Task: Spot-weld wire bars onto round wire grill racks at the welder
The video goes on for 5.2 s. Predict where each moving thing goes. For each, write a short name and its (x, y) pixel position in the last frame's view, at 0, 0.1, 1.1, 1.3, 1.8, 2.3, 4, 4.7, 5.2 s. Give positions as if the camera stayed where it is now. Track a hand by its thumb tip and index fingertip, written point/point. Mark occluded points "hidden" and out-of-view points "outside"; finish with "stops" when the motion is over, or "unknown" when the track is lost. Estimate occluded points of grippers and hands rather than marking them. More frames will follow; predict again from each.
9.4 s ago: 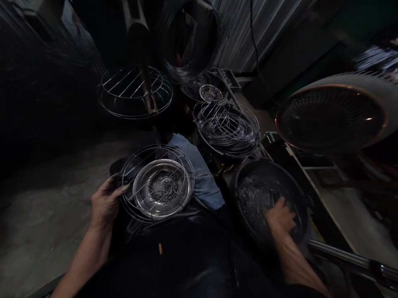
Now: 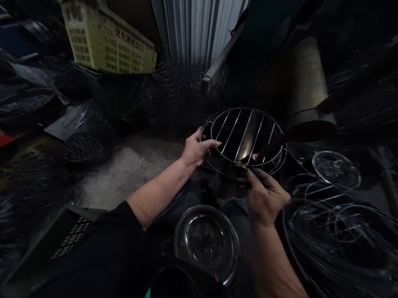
round wire grill rack: (244, 141) (244, 140) (244, 139) (245, 141) (246, 143) (249, 144) (237, 147) stops
left hand: (222, 143)/(211, 128) (223, 141)/(214, 130) (224, 140)/(215, 128) (225, 139)/(215, 126) (224, 138)/(212, 126) (224, 125)/(220, 127) (214, 144)/(200, 127) (218, 148)/(208, 132) (217, 147)/(206, 133)
right hand: (248, 170)/(251, 169) (248, 168)/(252, 167) (249, 166)/(253, 167) (251, 164)/(254, 165) (250, 169)/(253, 169) (236, 193)/(234, 189) unknown

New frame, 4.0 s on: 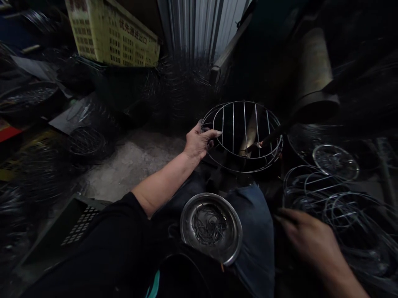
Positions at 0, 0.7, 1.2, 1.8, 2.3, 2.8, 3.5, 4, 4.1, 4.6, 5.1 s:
round wire grill rack: (242, 136) (244, 139) (244, 137) (247, 132) (248, 128) (248, 128) (249, 130) (253, 133) (250, 132) (238, 138) (246, 135)
short wire piece: hidden hidden (271, 204) (251, 157) (252, 152) (252, 149) (251, 152) hidden hidden hidden hidden
left hand: (221, 132)/(206, 118) (224, 136)/(214, 122) (223, 135)/(212, 123) (226, 131)/(212, 117) (225, 126)/(216, 116) (226, 124)/(216, 120) (226, 124)/(217, 116) (225, 116)/(223, 117) (223, 118)/(219, 116) (216, 133)/(208, 129) (226, 133)/(213, 126)

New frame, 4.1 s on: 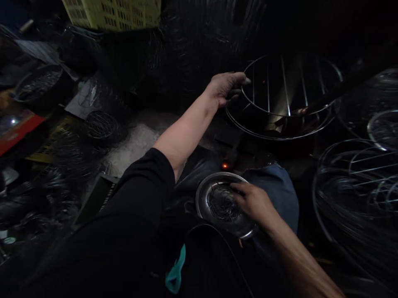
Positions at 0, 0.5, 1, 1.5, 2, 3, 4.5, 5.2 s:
round wire grill rack: (285, 96) (270, 104) (283, 97) (287, 90) (291, 86) (293, 83) (294, 85) (291, 87)
short wire piece: hidden hidden (286, 131) (284, 125) (285, 123) (286, 121) (289, 123) (292, 118)
left hand: (247, 79)/(242, 77) (239, 99)/(228, 95) (254, 98)/(235, 90) (255, 88)/(236, 77) (259, 84)/(243, 77) (263, 83)/(245, 68) (260, 86)/(247, 74) (258, 84)/(245, 77)
right hand: (235, 192)/(230, 186) (235, 207)/(226, 204) (289, 133)/(286, 131) (288, 129)/(292, 130) (287, 128)/(294, 128) (288, 125)/(294, 125) (291, 127)/(296, 128) (293, 121)/(299, 121)

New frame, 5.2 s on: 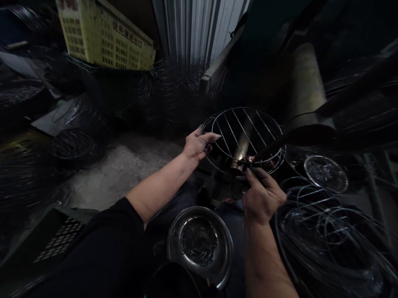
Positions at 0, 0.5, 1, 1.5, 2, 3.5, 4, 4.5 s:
round wire grill rack: (244, 141) (246, 143) (243, 146) (240, 148) (242, 149) (243, 142) (242, 142) hidden
short wire piece: hidden hidden hidden (218, 245) (255, 237) (244, 166) (245, 164) hidden
right hand: (247, 168)/(252, 168) (250, 167)/(254, 166) (196, 248)/(192, 245) (216, 248)/(214, 244) (255, 236)/(258, 231) (247, 169)/(252, 170) (248, 168)/(251, 168) (203, 229)/(200, 221)

